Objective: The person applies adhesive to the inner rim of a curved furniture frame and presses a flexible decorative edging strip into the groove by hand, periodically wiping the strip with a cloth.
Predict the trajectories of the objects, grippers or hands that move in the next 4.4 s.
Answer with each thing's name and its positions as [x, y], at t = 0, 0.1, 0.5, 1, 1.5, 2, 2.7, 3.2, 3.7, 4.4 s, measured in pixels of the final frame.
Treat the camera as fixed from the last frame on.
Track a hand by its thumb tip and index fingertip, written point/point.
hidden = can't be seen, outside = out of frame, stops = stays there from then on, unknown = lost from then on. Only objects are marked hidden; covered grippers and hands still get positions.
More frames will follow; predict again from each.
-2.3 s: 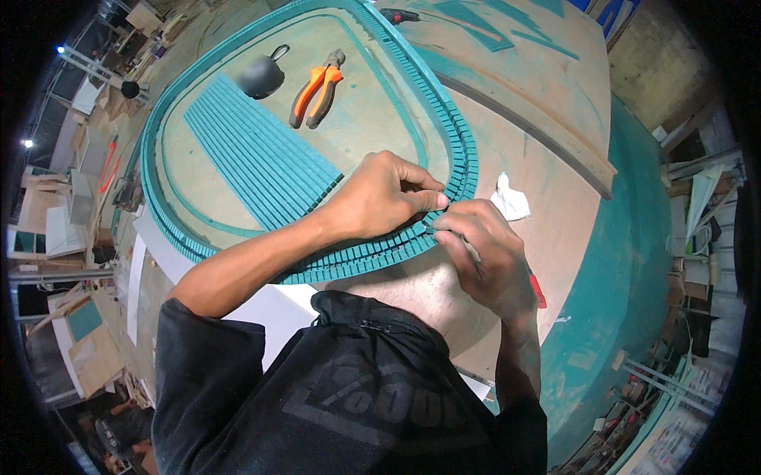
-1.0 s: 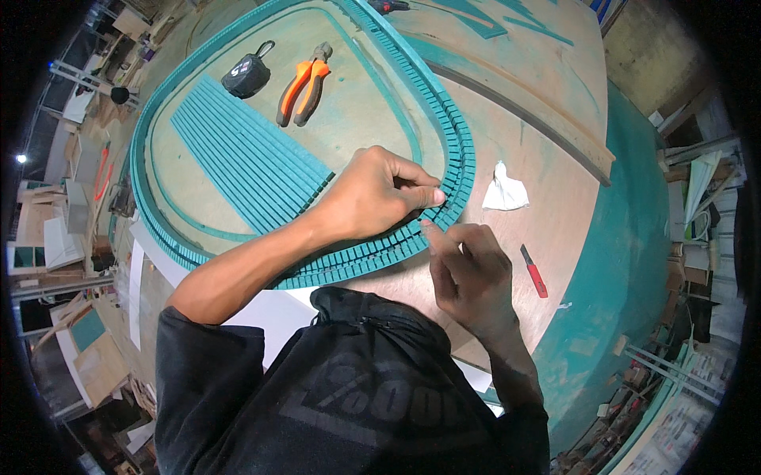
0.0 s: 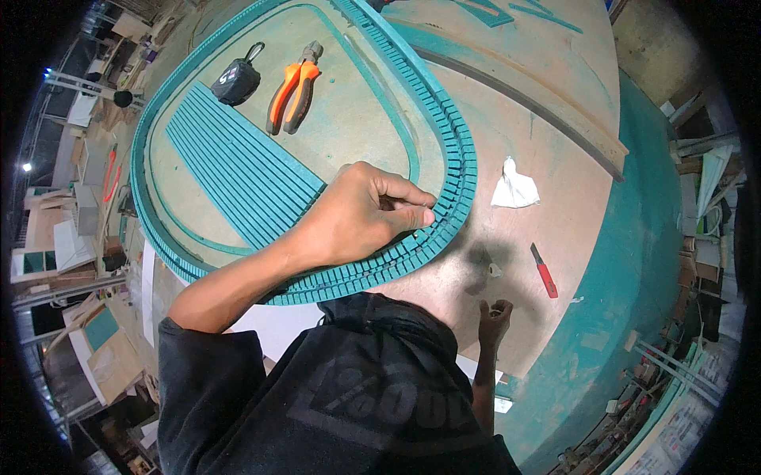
small white glue bottle: [493, 270] [493, 270] [495, 273] [500, 269] [482, 257] [500, 266] [514, 260] [528, 264] [531, 267] [513, 255]
left hand: [427, 219]/[429, 204] [422, 220]/[426, 206] [378, 235]/[415, 218] [403, 237]/[422, 216] [394, 226]/[427, 210] [445, 187]/[436, 185] [443, 199]/[435, 197] [448, 196]/[434, 162] [446, 195]/[412, 83] unknown
right hand: [481, 302]/[495, 300] [478, 295]/[499, 289] [490, 274]/[499, 270] [501, 283]/[513, 269] [482, 268]/[490, 257] [498, 280]/[507, 267] [516, 274]/[522, 261] [531, 271]/[530, 265] [538, 277]/[535, 269] [510, 269]/[522, 248]

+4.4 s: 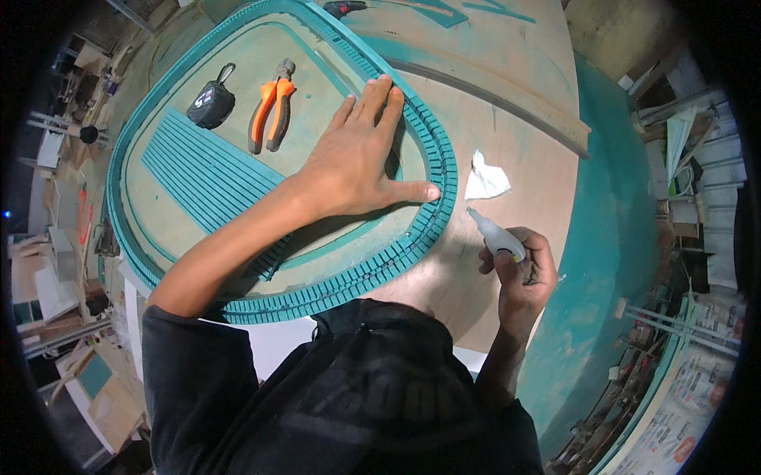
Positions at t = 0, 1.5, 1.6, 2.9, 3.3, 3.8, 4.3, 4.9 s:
small white glue bottle: [499, 240] [465, 257] [465, 257] [462, 250] [504, 193] [463, 173] [420, 195] [495, 146]
right hand: [499, 253]/[506, 233] [465, 268]/[477, 248] [464, 268]/[477, 248] [456, 260]/[472, 238] [513, 196]/[518, 177] [477, 170]/[464, 158] [437, 202]/[416, 192] [501, 161]/[490, 132]

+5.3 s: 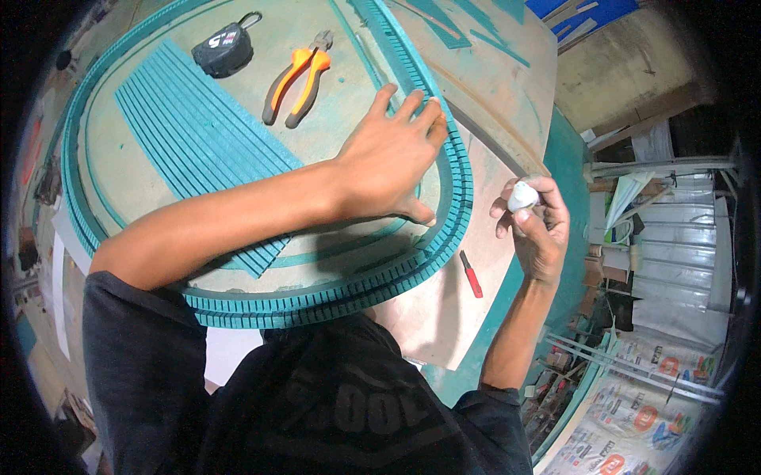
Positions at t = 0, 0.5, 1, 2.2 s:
small white glue bottle: [523, 198] [512, 198] [493, 229] [454, 241]
left hand: [420, 208]/[436, 114] [416, 212]/[435, 112] [399, 211]/[425, 110] [437, 161]/[437, 149]
right hand: [522, 214]/[521, 183] [499, 207]/[502, 195] [483, 240]/[482, 223] [448, 242]/[454, 255]

